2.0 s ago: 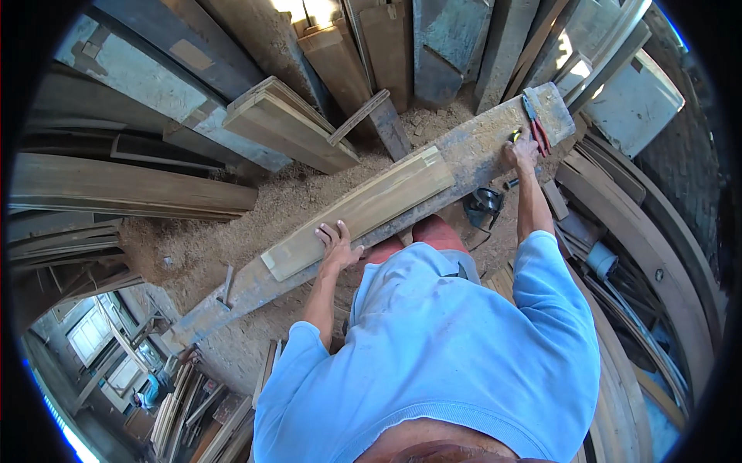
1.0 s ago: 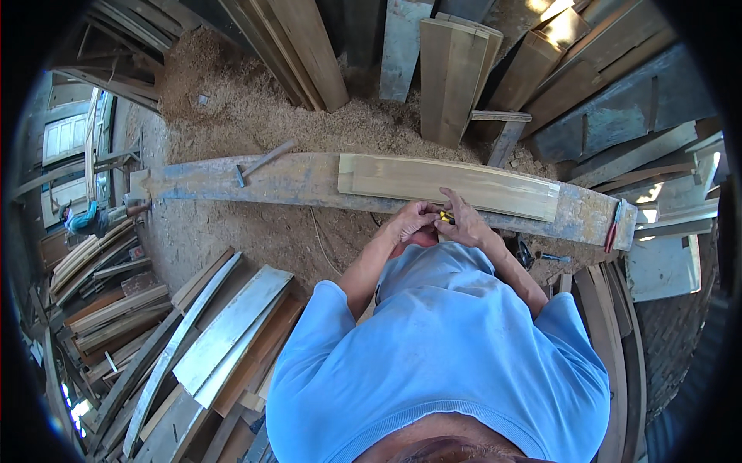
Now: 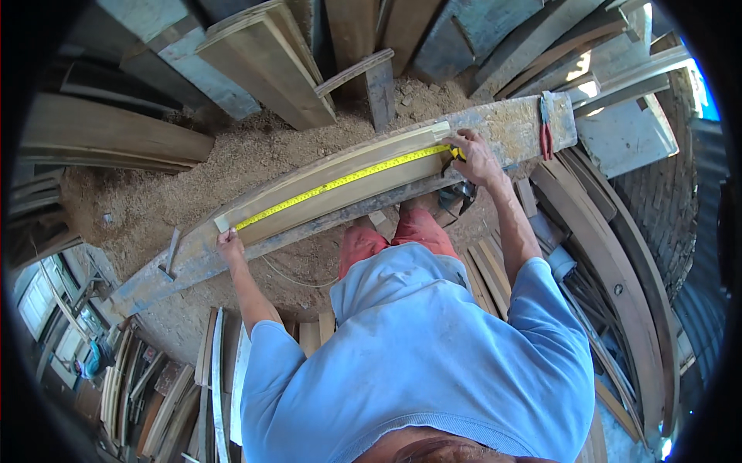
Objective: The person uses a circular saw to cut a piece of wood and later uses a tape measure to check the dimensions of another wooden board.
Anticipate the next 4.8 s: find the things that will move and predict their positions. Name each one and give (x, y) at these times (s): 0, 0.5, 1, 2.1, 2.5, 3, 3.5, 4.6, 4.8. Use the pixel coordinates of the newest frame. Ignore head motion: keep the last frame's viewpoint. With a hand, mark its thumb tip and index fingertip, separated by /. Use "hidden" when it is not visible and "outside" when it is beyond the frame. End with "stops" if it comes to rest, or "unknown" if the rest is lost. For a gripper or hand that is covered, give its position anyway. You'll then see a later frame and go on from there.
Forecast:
yellow tape measure: (457, 152) (461, 151) (458, 151) (458, 148) (468, 171) (491, 151) (496, 144) (342, 189) (368, 180)
stack of long pale wooden boards: (334, 185) (334, 185) (334, 185) (334, 185) (334, 185) (350, 195) (349, 183) stops
left hand: (231, 228)/(231, 230) (224, 232)/(224, 233) (220, 234)/(221, 236) (223, 233)/(224, 236) (333, 213)/(307, 174) (342, 218)/(355, 175) (370, 176)/(350, 156) (244, 229)/(234, 229) (240, 219)/(236, 219)
right hand: (458, 163)/(445, 139) (466, 161)/(453, 138) (464, 161)/(452, 138) (463, 157)/(451, 136) (459, 183)/(452, 167) (479, 157)/(475, 143) (484, 150)/(480, 136) (346, 198)/(338, 182) (370, 190)/(360, 171)

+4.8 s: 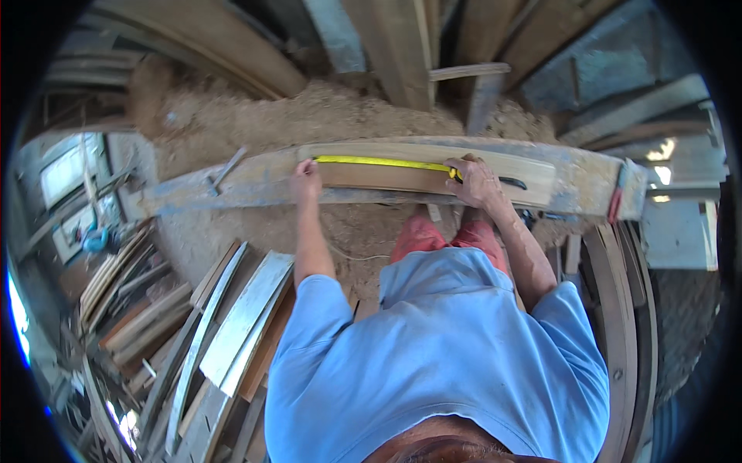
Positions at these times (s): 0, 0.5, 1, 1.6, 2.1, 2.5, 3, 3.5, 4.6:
yellow tape measure: (454, 174) (554, 187) (547, 188) (548, 188) (575, 191) (605, 190) (601, 191) (609, 198) (609, 198)
left hand: (310, 165)/(306, 164) (298, 164)/(295, 165) (293, 163)/(292, 163) (292, 164)/(289, 165) (443, 196)/(449, 154) (452, 191)/(486, 156) (455, 191)/(487, 157) (467, 191)/(489, 150) (391, 151)/(378, 140)
right hand: (452, 184)/(449, 163) (556, 197)/(553, 175) (555, 198)/(553, 176) (553, 198)/(551, 176) (563, 198)/(564, 183) (594, 188)/(609, 179) (595, 188)/(614, 182) (511, 176)/(517, 177) (450, 70)/(452, 81)

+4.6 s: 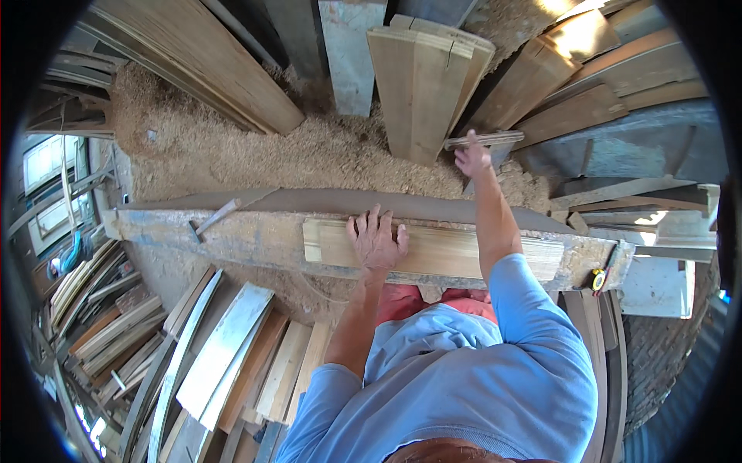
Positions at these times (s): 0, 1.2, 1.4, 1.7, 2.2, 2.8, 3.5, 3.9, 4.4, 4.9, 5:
stack of long pale wooden boards: (432, 250) (438, 223) stops
wooden T-square cutting guide: (486, 140) (545, 268) (529, 267) (507, 245) (510, 218) (524, 211) (527, 211) (533, 213) (533, 205) stops
left hand: (402, 227)/(389, 211) (402, 205)/(392, 184) (401, 226)/(400, 193) (416, 245)/(429, 215) (437, 277)/(469, 243) (453, 270)/(488, 264) (458, 270)/(491, 262) (469, 276)/(494, 264) (474, 281)/(497, 267) (482, 281)/(503, 243) (482, 281)/(503, 243)
right hand: (467, 131)/(465, 139) (510, 304)/(500, 305) (494, 301)/(483, 302) (448, 283)/(436, 279) (471, 267)/(466, 261) (478, 257)/(472, 252) (481, 255)/(478, 249) (494, 263)/(487, 261) (519, 263)/(514, 256) stops

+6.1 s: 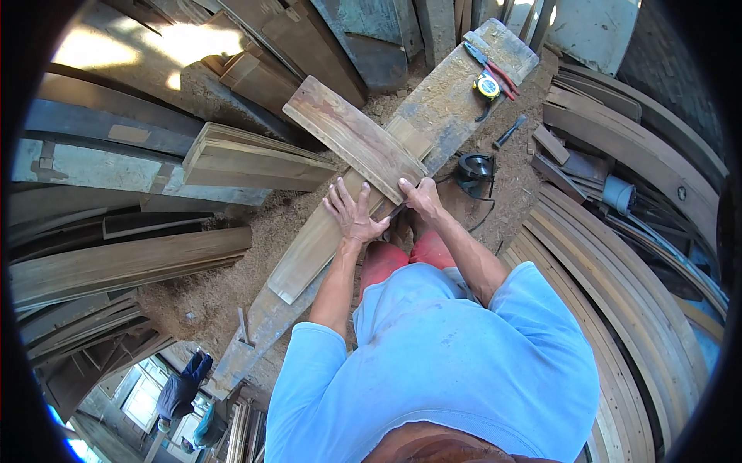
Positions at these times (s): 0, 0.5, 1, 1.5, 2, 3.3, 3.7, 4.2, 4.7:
left hand: (386, 218)/(367, 181) (388, 216)/(369, 179) (390, 211)/(371, 174) (387, 214)/(367, 177) (398, 209)/(373, 172) (391, 219)/(371, 181) (382, 217)/(364, 181) (376, 222)/(359, 184) (377, 234)/(360, 195)
right hand: (399, 182)/(405, 192) (405, 177)/(410, 186) (441, 219)/(444, 224) (445, 183)/(450, 180) (405, 149)/(412, 141) (483, 216)/(486, 225) (475, 235)/(476, 242) (483, 220)/(488, 221) (447, 200)/(454, 197)

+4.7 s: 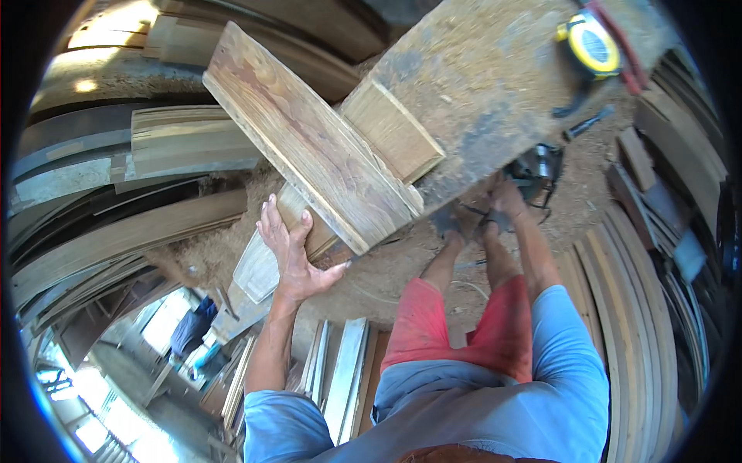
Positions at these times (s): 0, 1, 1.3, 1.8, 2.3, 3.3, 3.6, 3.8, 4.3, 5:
teal circular saw: (534, 171) (546, 273) (533, 285) (543, 303) (493, 385) (537, 370) (474, 360) (442, 327) (432, 323) (479, 322)
left hand: (347, 261)/(313, 211) (352, 243)/(318, 194) (362, 231)/(329, 180) (364, 231)/(333, 176) (363, 229)/(333, 175) (361, 237)/(330, 186) (360, 239)/(330, 187) (363, 240)/(334, 185) (363, 242)/(324, 190) (360, 244)/(322, 192)
right hand: (488, 192)/(498, 189) (538, 268)/(549, 261) (534, 280)/(548, 272) (536, 319)/(549, 309) (501, 402)/(516, 389) (533, 391)/(546, 376) (483, 395)/(502, 379) (453, 371)/(473, 347) (443, 365)/(452, 328) (476, 352)/(493, 330)

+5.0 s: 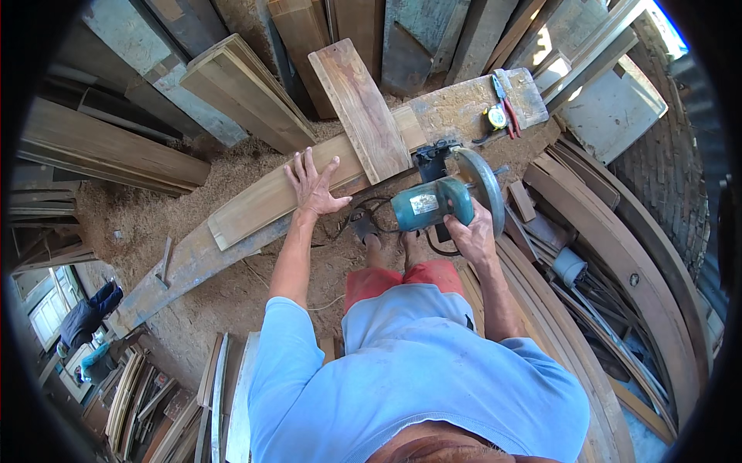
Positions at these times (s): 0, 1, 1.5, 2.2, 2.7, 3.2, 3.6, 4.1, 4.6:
teal circular saw: (450, 197) (417, 193) (402, 192) (392, 178) (387, 166) (409, 188) (455, 206) (445, 200) (445, 200)
right hand: (448, 217)/(453, 210) (418, 215)/(418, 200) (401, 213)/(400, 197) (392, 201)/(390, 187) (386, 188)/(385, 175) (411, 209)/(412, 191) (454, 230)/(455, 215) (447, 220)/(447, 208) (446, 221)/(446, 208)

